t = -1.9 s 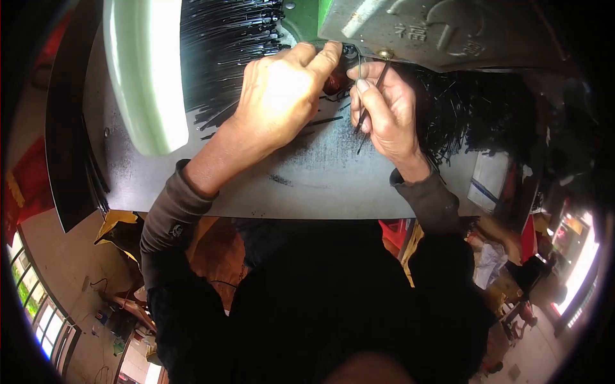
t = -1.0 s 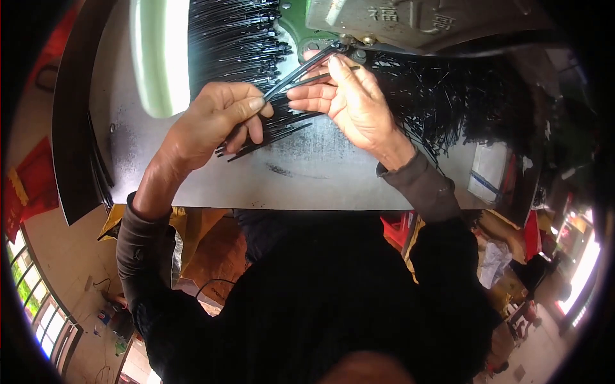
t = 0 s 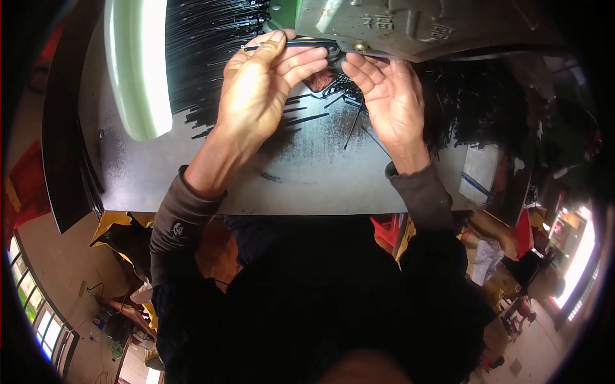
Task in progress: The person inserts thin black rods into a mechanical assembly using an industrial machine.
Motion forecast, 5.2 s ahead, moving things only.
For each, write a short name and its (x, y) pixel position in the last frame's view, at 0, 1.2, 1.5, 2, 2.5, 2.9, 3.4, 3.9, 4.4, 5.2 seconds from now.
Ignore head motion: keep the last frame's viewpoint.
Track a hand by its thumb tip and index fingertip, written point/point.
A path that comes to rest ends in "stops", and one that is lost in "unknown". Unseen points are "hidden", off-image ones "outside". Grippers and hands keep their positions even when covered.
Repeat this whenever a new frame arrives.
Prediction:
black folding umbrella rib: (298, 43) (334, 134) (312, 134) (293, 128) (294, 131) (299, 127) (293, 122) (315, 115) stops
thin black tipped rod: hidden hidden hidden (363, 153) (359, 155) (369, 149) (372, 136) (359, 144) (361, 144) (372, 136)
left hand: (275, 34)/(290, 35) (300, 94)/(303, 98) (308, 74)/(315, 75) (316, 71)/(318, 57) (320, 73)/(319, 53) (328, 69)/(327, 48) (328, 65)/(331, 49) (345, 59)/(325, 45) (348, 55)/(322, 50) (343, 56)/(320, 51)
right hand: (408, 54)/(379, 47) (495, 87)/(499, 80) (350, 85)/(345, 77) (336, 69)/(332, 74) (332, 68)/(326, 72) (344, 63)/(334, 68) (351, 58)/(342, 86) (341, 74)/(336, 115) (343, 73)/(339, 114) (344, 76)/(351, 110)

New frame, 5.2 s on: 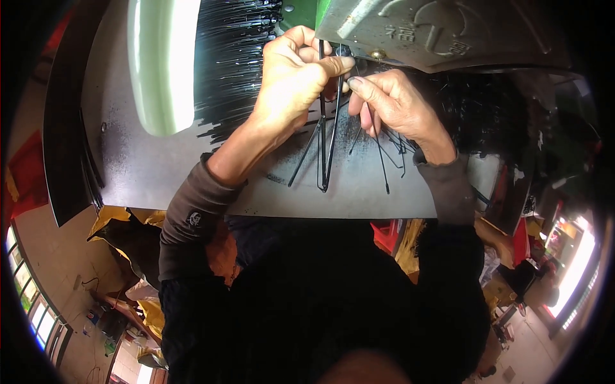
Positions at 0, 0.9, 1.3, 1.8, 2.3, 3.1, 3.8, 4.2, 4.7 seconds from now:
black folding umbrella rib: (324, 117) (330, 115) (326, 121) (287, 130) (105, 176) stops
thin hooked wire: hidden hidden hidden hidden (338, 104) (341, 127) (335, 137) (333, 109) (342, 80)
short black strut: hidden hidden hidden hidden (281, 136) (281, 139) (284, 144) (298, 79) (314, 69)
left hand: (351, 60)/(330, 54) (351, 61)/(330, 54) (352, 58)/(328, 55) (331, 50)/(327, 45) (268, 148)/(270, 137) (271, 147)/(272, 140) (279, 159)/(275, 150) (293, 86)/(299, 77) (311, 75)/(317, 64)
right hand: (352, 80)/(357, 114) (347, 84)/(352, 117) (355, 82)/(348, 119) (372, 136)/(361, 125) (358, 108)/(357, 104) (346, 133)/(338, 129) (342, 144)/(333, 139) (337, 123)/(334, 117) (338, 88)/(338, 82)

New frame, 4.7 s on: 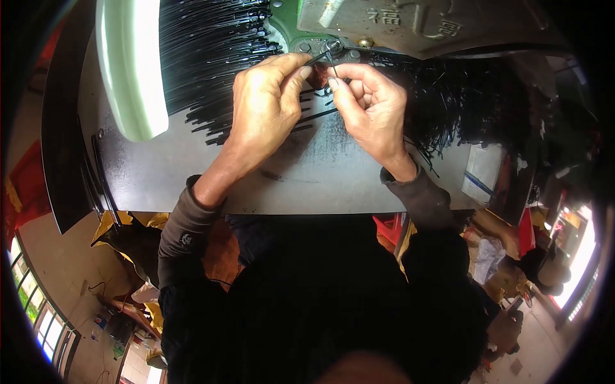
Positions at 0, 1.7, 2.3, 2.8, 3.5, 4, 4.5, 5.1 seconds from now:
thin hooked wire: (335, 74) (347, 75) (325, 168) (333, 86) (336, 81) (342, 73) stops
short black strut: (306, 64) (335, 70) (339, 173) (347, 101) (350, 99) (358, 92) stops
black folding umbrella rib: hidden hidden (235, 70) (254, 103) (259, 98) (257, 88) (257, 88) (252, 94)
left hand: (303, 71)/(308, 59) (319, 82)/(313, 62) (265, 51)/(276, 42) (297, 76)/(311, 53) (303, 70)/(316, 50) (309, 61)/(320, 46) (314, 60)/(323, 44) (306, 69)/(326, 40)
right hand: (331, 82)/(331, 76) (341, 60)/(331, 74) (350, 161)/(355, 164) (331, 98)/(332, 94) (333, 96)/(332, 91) (340, 87)/(336, 82) (343, 84)/(338, 81) (343, 82)/(340, 84)

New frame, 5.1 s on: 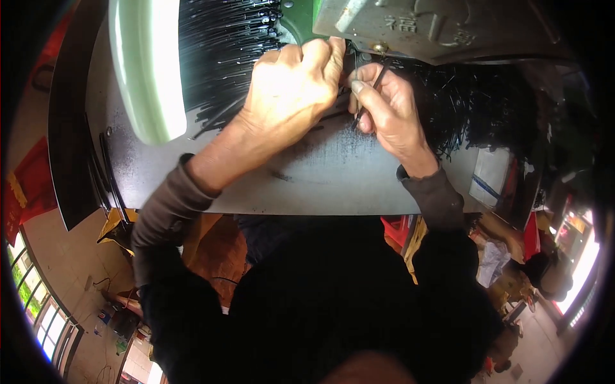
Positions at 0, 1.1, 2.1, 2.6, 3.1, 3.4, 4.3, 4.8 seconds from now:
short black strut: (371, 94) (314, 86) hidden hidden hidden hidden hidden hidden
black folding umbrella rib: (264, 93) (296, 89) (304, 43) (321, 41) (355, 151) (322, 127) (308, 125) (314, 123)
left hand: (318, 70)/(338, 40) (255, 88)/(262, 96) (288, 33)/(299, 37) (269, 35)/(282, 38) (314, 86)/(327, 91) (324, 74)/(328, 78) (340, 67)/(344, 45) (343, 67)/(345, 45)
right hand: (355, 83)/(352, 85) (358, 62)/(323, 63) (420, 55)/(395, 48) (411, 104)/(389, 110) (468, 87)/(470, 79) (350, 79)/(348, 77) (357, 62)/(350, 68) (363, 60)/(350, 64)

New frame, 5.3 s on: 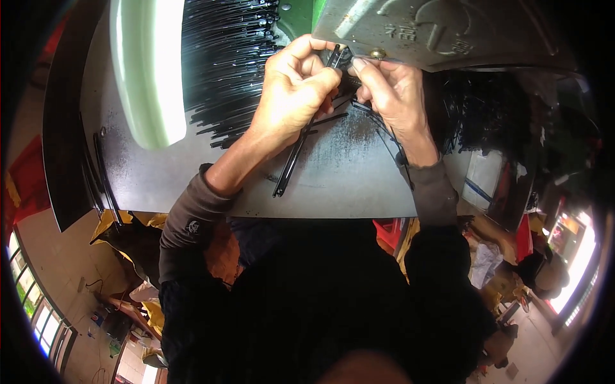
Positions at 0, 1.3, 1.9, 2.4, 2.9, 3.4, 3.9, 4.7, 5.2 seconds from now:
black folding umbrella rib: (306, 130) (335, 127) (313, 138) (154, 155) (100, 165) stops
thin black tipped rod: (392, 136) (361, 155) (340, 165) (176, 164) hidden hidden hidden hidden hidden
thin hooked wire: hidden hidden hidden (380, 138) (364, 135) (359, 116) (334, 81) (354, 67) (354, 64)
short black strut: hidden hidden hidden hidden (304, 119) (295, 86) (306, 70) (319, 68) (320, 66)
left hand: (337, 74)/(341, 52) (355, 66)/(338, 49) (348, 59)/(327, 49) (158, 84)/(148, 61) (319, 119)/(324, 113) (305, 92)/(305, 95) (300, 79)/(308, 65) (319, 64)/(333, 48) (324, 76)/(330, 53)
right hand: (357, 59)/(349, 68) (347, 91)/(341, 123) (366, 111)/(355, 136) (397, 159)/(398, 157) (383, 136)/(384, 131) (368, 122)/(372, 122) (335, 90)/(340, 89) (354, 73)/(349, 78) (354, 73)/(349, 75)

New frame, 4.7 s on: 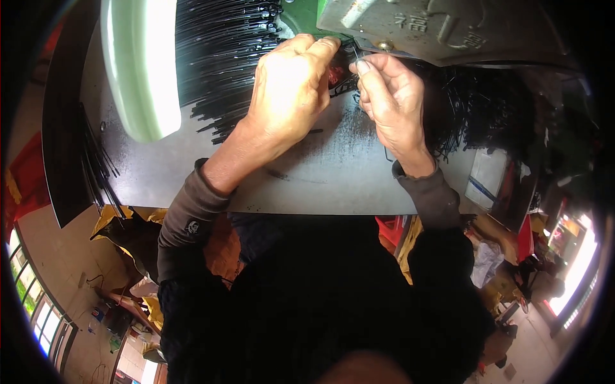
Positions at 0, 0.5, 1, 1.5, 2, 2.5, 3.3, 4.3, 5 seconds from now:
thin hooked wire: (357, 60) (358, 57) (358, 57) (358, 57) hidden hidden (308, 89) (341, 87) (348, 75)
short black strut: (322, 60) (323, 57) (323, 57) (323, 57) (322, 58) (322, 59) (321, 128) (359, 100) (364, 90)
black folding umbrella rib: hidden hidden hidden hidden hidden hidden (234, 60) (243, 98) (252, 91)
left hand: (322, 56)/(336, 40) (328, 68)/(333, 45) (329, 70)/(332, 48) (329, 69)/(331, 48) (329, 69)/(333, 48) (330, 67)/(333, 48) (255, 65)/(259, 46) (306, 63)/(311, 48) (320, 54)/(327, 41)

